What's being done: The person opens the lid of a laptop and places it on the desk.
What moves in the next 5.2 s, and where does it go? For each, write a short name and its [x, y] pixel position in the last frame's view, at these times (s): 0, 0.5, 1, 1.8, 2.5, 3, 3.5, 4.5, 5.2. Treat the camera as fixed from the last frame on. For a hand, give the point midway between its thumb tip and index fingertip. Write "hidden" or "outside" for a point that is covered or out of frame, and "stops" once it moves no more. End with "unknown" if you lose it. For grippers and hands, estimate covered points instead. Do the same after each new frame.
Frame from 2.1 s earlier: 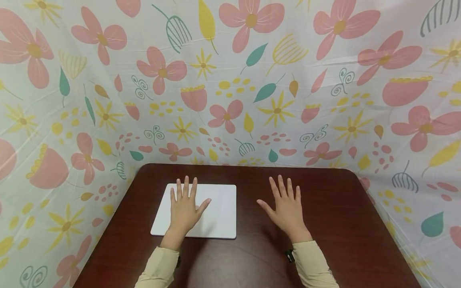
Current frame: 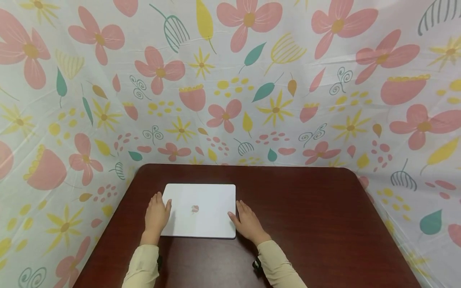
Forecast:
silver laptop: [196, 210] [196, 210] [196, 210] [196, 210] [198, 210] [204, 211] [209, 210] [222, 210] [230, 211]
left hand: [171, 197] [169, 202] [170, 206] [172, 207] [176, 208] [179, 209] [183, 209] [196, 209] [204, 209]
right hand: [241, 208] [239, 211] [237, 213] [237, 213] [240, 213] [245, 211] [251, 210] [265, 209] [272, 209]

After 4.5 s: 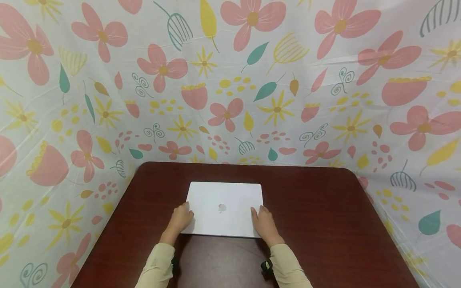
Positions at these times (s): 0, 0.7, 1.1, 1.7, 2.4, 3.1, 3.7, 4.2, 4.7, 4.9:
silver laptop: [223, 209] [230, 209] [233, 209] [238, 209] stops
left hand: [196, 207] [204, 208] [208, 207] [212, 208] [214, 209] [210, 211] [210, 214] stops
right hand: [265, 208] [272, 208] [277, 209] [280, 208] [282, 209] [278, 219] [279, 229] [285, 231] stops

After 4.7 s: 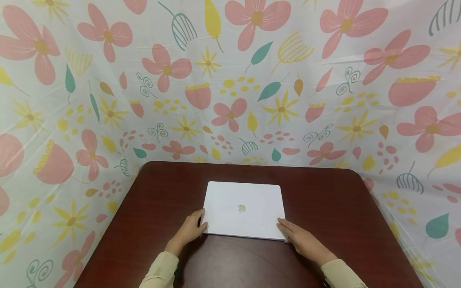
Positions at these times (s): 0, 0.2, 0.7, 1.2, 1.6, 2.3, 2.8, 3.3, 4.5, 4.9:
silver laptop: [243, 210] [243, 209] [242, 209] [242, 209] [243, 209] [243, 208] [243, 208] [244, 208] [244, 201] [244, 198]
right hand: [289, 232] [288, 229] [293, 228] [293, 227] [295, 224] [294, 215] [295, 209] [295, 201] [294, 170] [295, 165]

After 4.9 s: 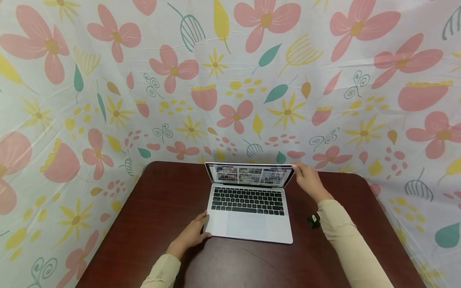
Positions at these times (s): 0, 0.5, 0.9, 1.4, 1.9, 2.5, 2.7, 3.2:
right hand: [300, 168] [299, 159] [298, 155] [297, 149] [295, 148] [295, 148] [295, 149] [297, 152]

